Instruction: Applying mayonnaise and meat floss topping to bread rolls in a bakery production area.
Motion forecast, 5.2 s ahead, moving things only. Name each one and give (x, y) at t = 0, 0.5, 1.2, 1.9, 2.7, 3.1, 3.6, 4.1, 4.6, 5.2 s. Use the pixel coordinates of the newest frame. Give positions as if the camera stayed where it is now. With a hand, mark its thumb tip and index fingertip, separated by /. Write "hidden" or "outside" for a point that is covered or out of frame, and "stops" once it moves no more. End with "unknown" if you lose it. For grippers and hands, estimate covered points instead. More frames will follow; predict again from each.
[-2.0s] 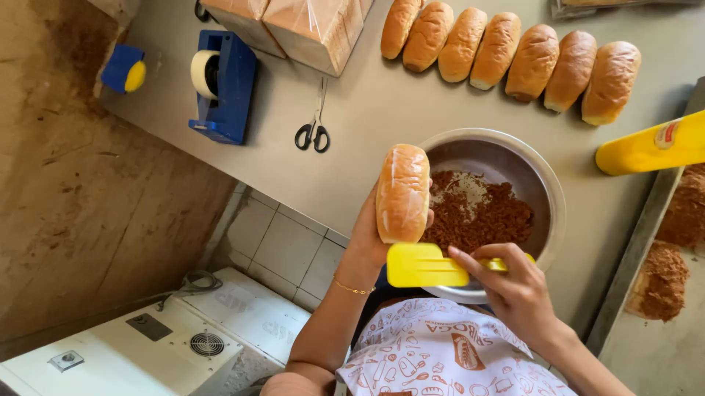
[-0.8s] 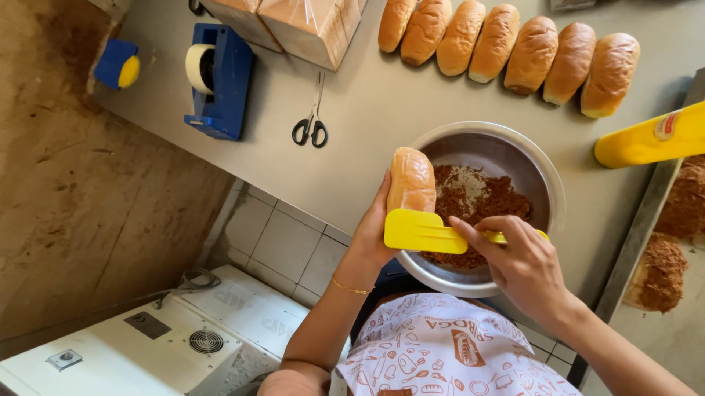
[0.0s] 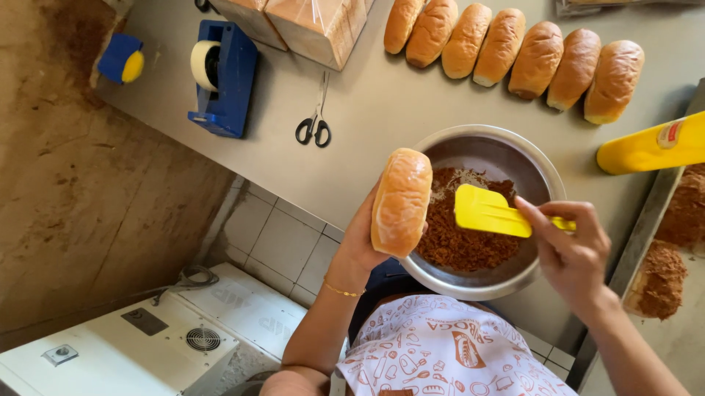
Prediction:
bread roll: (401, 202) (389, 211) (295, 217) (392, 199) (431, 208) (454, 226) (456, 227) stops
yellow plastic spatula: (511, 219) (466, 215) (366, 156) (358, 156) stops
left hand: (387, 182)/(416, 186) (362, 180)/(392, 187) (267, 212)/(296, 196) (366, 178)/(393, 178) (403, 191)/(424, 188) (430, 207)/(450, 201) (433, 208)/(450, 203) (436, 209)/(454, 206) stops
right hand: (535, 217)/(523, 207) (494, 220)/(478, 214) (362, 174)/(367, 159) (507, 235)/(503, 204) (473, 226)/(472, 213) (491, 222)/(468, 191) (483, 225)/(466, 204) (474, 226)/(468, 216) (484, 208)/(467, 207) (456, 223)/(469, 182)

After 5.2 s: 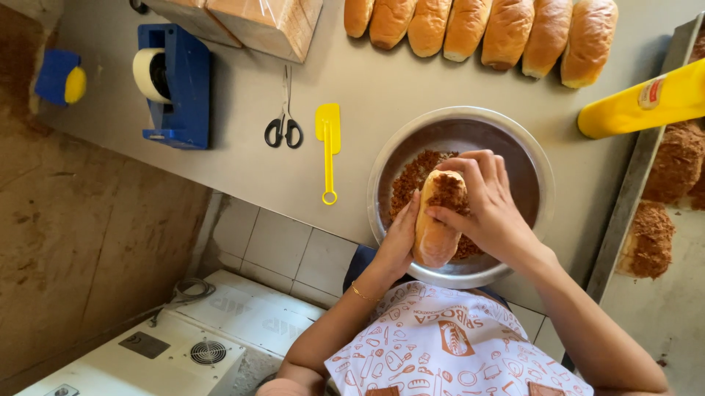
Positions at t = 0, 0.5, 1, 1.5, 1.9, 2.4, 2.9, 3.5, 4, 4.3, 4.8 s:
bread roll: (441, 218) (439, 221) (425, 212) (432, 218) (434, 217) (432, 212) (433, 213) (420, 204) (418, 200) (429, 200) (437, 203)
left hand: (415, 196)/(437, 192) (417, 197)/(439, 194) (402, 192)/(423, 187) (408, 196)/(430, 190) (411, 194)/(434, 188) (407, 192)/(428, 186) (407, 194)/(426, 185) (394, 183)/(412, 175) (392, 181)/(410, 173) (404, 181)/(422, 174) (413, 188)/(419, 175)
right hand: (433, 212)/(440, 168) (471, 155)/(467, 135) (460, 241)/(455, 217) (466, 198)/(462, 190) (471, 199)/(461, 186) (455, 206)/(445, 198) (450, 204)/(444, 198) (477, 222)/(479, 202) (453, 228)/(447, 213) (461, 211)/(459, 202) (452, 206)/(443, 198)

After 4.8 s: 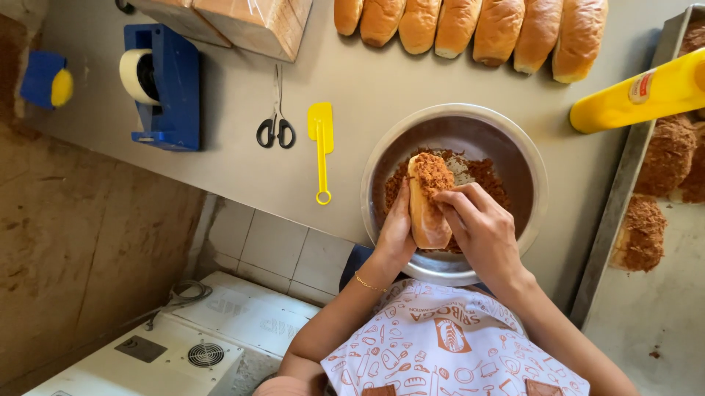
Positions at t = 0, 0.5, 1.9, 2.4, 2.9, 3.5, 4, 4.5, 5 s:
bread roll: (431, 201) (430, 202) (423, 194) (430, 202) (431, 205) (425, 206) (420, 196) stops
left hand: (406, 187)/(412, 174) (403, 189)/(410, 175) (396, 186)/(396, 170) (400, 188)/(406, 173) (403, 191)/(411, 175) (403, 185)/(420, 172) (394, 182)/(410, 173) stops
right hand: (444, 205)/(435, 198) (441, 206)/(430, 198) (436, 209)/(421, 201) (424, 194)/(427, 183) (416, 197)/(432, 149) (458, 163)/(461, 140) (444, 239)/(433, 214) (448, 214)/(440, 202) (440, 214)/(428, 202)

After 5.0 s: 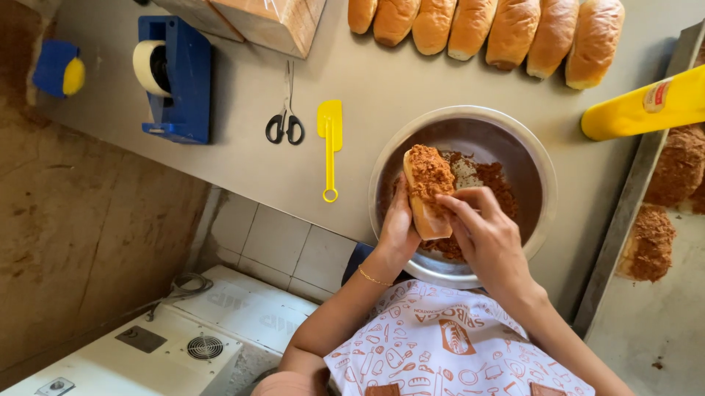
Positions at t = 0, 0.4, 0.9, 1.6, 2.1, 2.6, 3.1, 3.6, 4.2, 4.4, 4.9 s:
bread roll: (430, 191) (432, 191) (433, 193) (428, 189) (433, 187) (438, 191) (445, 203) (437, 203) (432, 202) stops
left hand: (404, 180)/(417, 169) (406, 181)/(416, 169) (404, 178)/(420, 168) (399, 175)/(420, 169) (401, 171)/(423, 165) (410, 174)/(428, 166) (417, 182)/(436, 175) (410, 183)/(427, 174) stops
right hand: (451, 214)/(440, 201) (445, 218)/(439, 212) (460, 203)/(448, 200) (461, 215)/(445, 209) (448, 226)/(439, 222) (428, 222)/(466, 181) (440, 207)/(480, 172) (462, 206)/(453, 198) (474, 187)/(462, 176) (465, 204)/(454, 200) (462, 211)/(471, 196)

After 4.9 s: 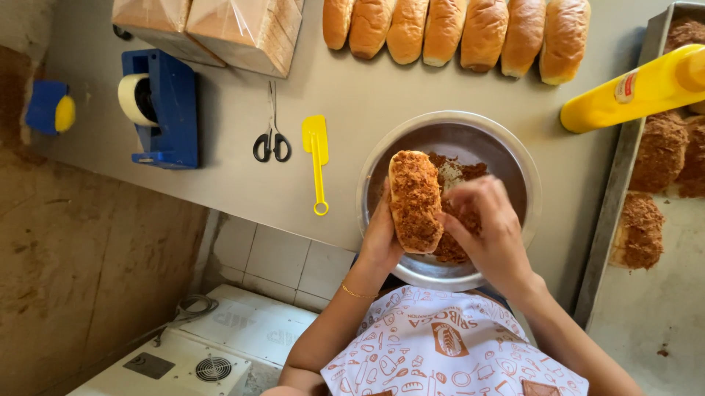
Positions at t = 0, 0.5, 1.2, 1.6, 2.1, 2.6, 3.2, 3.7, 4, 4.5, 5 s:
bread roll: (415, 202) (422, 206) (424, 207) (423, 205) (427, 205) (422, 200) (422, 201) (426, 209) (429, 214) (426, 216) (429, 220)
left hand: (385, 185)/(407, 176) (391, 188)/(406, 175) (391, 192)/(403, 179) (389, 190)/(401, 175) (395, 188)/(410, 176) (394, 176)/(419, 178) (389, 184)/(403, 173) (401, 181)/(430, 180) (405, 187)/(432, 186) (406, 194)/(424, 183) (410, 194)/(426, 182)
right hand: (443, 214)/(450, 199) (417, 219)/(448, 161) (419, 199)/(449, 141) (403, 214)/(432, 148) (406, 208)/(440, 139) (408, 240)/(440, 164) (402, 226)/(438, 161) (423, 219)/(463, 153) (432, 209)/(467, 149) (439, 195)/(467, 142) (449, 172)/(464, 120)

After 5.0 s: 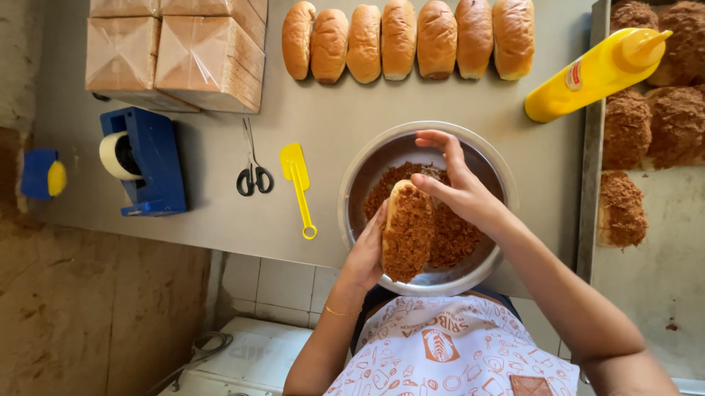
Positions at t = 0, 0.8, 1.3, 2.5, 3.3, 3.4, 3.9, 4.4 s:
bread roll: (407, 230) (408, 231) (403, 215) (412, 191) (415, 205) (413, 208) (413, 207) (434, 230)
left hand: (384, 208)/(399, 193) (390, 204)/(413, 199) (377, 184)/(409, 198) (373, 187)/(394, 171) (392, 195)/(383, 177) (399, 194)/(382, 179) (406, 214)/(381, 179) (407, 209)/(427, 210)
right hand: (413, 182)/(421, 132) (392, 221)/(388, 156) (390, 244)/(406, 164) (410, 253)/(465, 196) (428, 244)/(478, 204) (426, 246)/(473, 206) (429, 245)/(477, 204) (490, 231)/(454, 159)

